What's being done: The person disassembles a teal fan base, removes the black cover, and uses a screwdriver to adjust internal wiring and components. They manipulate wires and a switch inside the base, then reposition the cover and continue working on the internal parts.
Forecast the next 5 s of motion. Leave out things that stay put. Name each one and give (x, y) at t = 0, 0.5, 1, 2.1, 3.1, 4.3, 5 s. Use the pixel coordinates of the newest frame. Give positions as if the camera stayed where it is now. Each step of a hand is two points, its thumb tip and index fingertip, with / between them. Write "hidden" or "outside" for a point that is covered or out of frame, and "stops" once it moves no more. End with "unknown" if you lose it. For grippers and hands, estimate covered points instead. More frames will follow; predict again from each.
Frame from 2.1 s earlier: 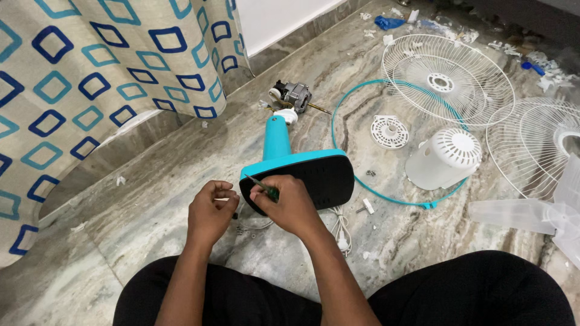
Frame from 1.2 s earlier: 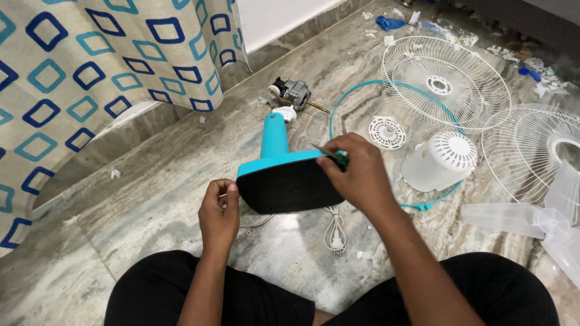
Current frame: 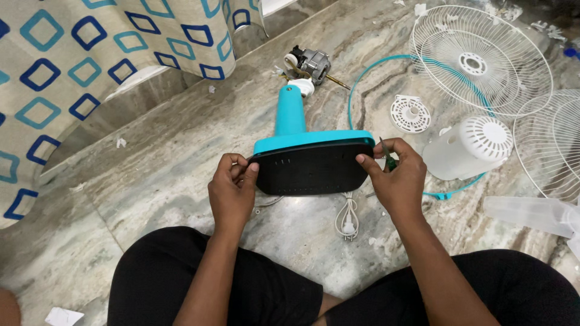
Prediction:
black base cover: (311, 169) (310, 172) (314, 181) (298, 202) (188, 203) (177, 169) (177, 168)
green-handled screwdriver: (388, 158) (387, 158) (392, 157) (379, 172) (313, 197) (308, 199) (301, 202)
left hand: (257, 164)/(249, 169) (257, 166)/(248, 169) (256, 166)/(254, 185) (232, 205)/(230, 199) (109, 198)/(115, 192) (141, 195)/(136, 187) (215, 185)/(228, 174)
right hand: (359, 157)/(376, 152) (361, 159)/(377, 155) (374, 151)/(380, 161) (348, 196)/(372, 195) (287, 221)/(312, 219) stops

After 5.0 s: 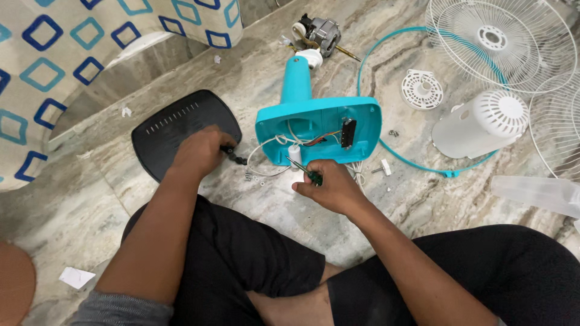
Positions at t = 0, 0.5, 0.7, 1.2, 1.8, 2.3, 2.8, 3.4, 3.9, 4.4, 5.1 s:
green-handled screwdriver: (307, 172) (302, 180) (298, 182) (298, 184) (296, 164) (294, 163) (295, 165) (297, 169) (296, 177) (286, 183) (285, 183)
small black rubber foot: (227, 149) (232, 153) (232, 151) (233, 158) (257, 153) (265, 160) (267, 163) (270, 163) (236, 158) (243, 161) (238, 161)
left hand: (223, 154)/(236, 144) (224, 151)/(234, 147) (227, 155)/(232, 147) (231, 163)/(232, 158) (258, 160)/(255, 150) (269, 170)/(268, 154) (270, 173)/(274, 155) (271, 171)/(273, 157) (235, 168)/(236, 153) (235, 171)/(236, 161) (230, 170)/(235, 160)
right hand: (295, 188)/(314, 189) (293, 191)/(307, 191) (294, 190)/(302, 188) (293, 192)/(302, 188) (289, 165)/(289, 160) (292, 165)/(293, 162) (294, 169)/(298, 160) (290, 174)/(295, 169) (289, 180)/(294, 176) (296, 189)/(288, 180) (295, 188)/(288, 183)

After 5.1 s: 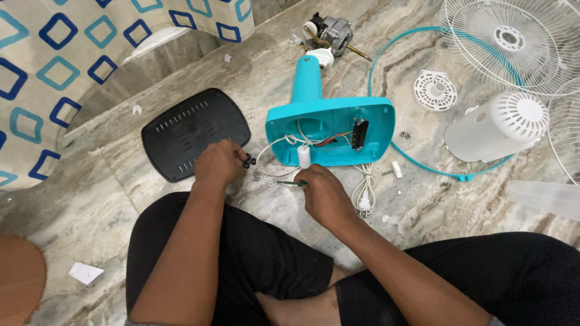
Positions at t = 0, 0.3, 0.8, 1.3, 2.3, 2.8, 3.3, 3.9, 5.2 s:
green-handled screwdriver: (295, 183) (296, 183) (295, 182) (296, 181) (299, 183) (300, 182) (299, 182) (300, 183) (365, 159)
left hand: (240, 169)/(244, 159) (234, 156)/(239, 153) (249, 162)/(254, 155) (237, 175)/(242, 150) (238, 157)/(242, 147) (241, 167)/(241, 153) (231, 154)/(239, 150) (248, 161)/(250, 150) (297, 137)/(296, 129)
right hand: (305, 187)/(298, 182) (306, 187)/(299, 183) (306, 186)/(298, 183) (306, 186)/(299, 181) (309, 186)/(302, 182) (310, 185)/(302, 182) (309, 184)/(301, 180) (310, 185)/(302, 182) (362, 176)/(362, 166)

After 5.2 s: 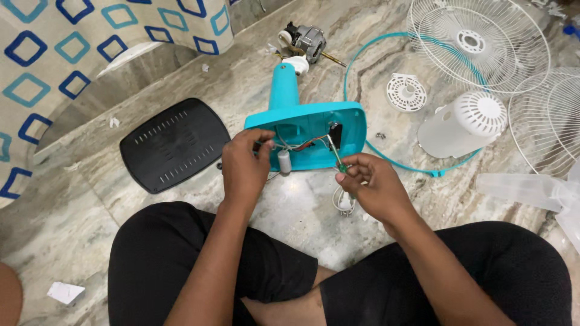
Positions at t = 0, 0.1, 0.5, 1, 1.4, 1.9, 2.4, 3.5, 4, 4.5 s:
teal fan base: (301, 126) (301, 126) (299, 127) (301, 126) (302, 125) (300, 125) (300, 125) (272, 117) (271, 98) (276, 105)
green-handled screwdriver: (339, 161) (337, 166) (318, 173) (322, 179) (344, 186) (394, 162) (374, 143) (360, 143) (335, 181) (357, 173)
left hand: (274, 142)/(272, 135) (274, 145)/(273, 136) (286, 162)/(277, 144) (293, 161)/(284, 152) (296, 163)/(286, 157) (294, 170)/(287, 152) (291, 163)/(285, 147) (288, 163)/(272, 112) (292, 152)/(268, 103) (297, 153)/(280, 108)
right hand: (337, 178)/(337, 168) (331, 178)/(335, 171) (320, 184)/(321, 177) (329, 189)/(324, 176) (343, 194)/(350, 188) (397, 174)/(391, 173) (352, 154)/(356, 145) (344, 152)/(336, 145) (343, 189)/(328, 174) (356, 182)/(348, 181)

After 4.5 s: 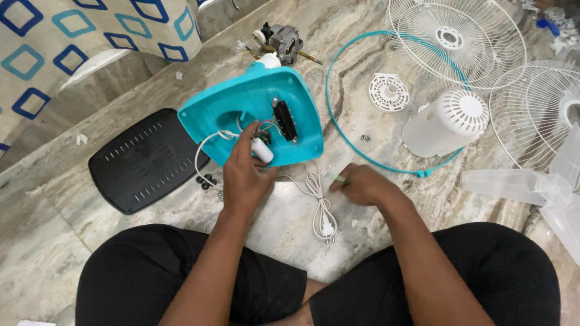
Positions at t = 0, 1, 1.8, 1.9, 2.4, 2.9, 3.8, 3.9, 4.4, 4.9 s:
teal fan base: (252, 116) (284, 135) (285, 132) stops
green-handled screwdriver: (342, 179) (359, 150) (369, 131) (362, 133) (343, 144) (340, 181) (337, 180) stops
left hand: (278, 165)/(256, 119) (299, 182)/(294, 145) (281, 171)/(266, 161) (281, 168)/(268, 160) (315, 176)/(311, 174) (317, 172)/(314, 162) (309, 146)/(324, 152) stops
right hand: (342, 189)/(333, 188) (359, 164)/(350, 157) (354, 125)/(356, 142) (346, 130)/(352, 147) (356, 155)/(340, 158) (339, 186)/(337, 188) (338, 189)/(339, 193) (340, 190)/(340, 194) (343, 191)/(339, 192) (335, 189)/(333, 193)

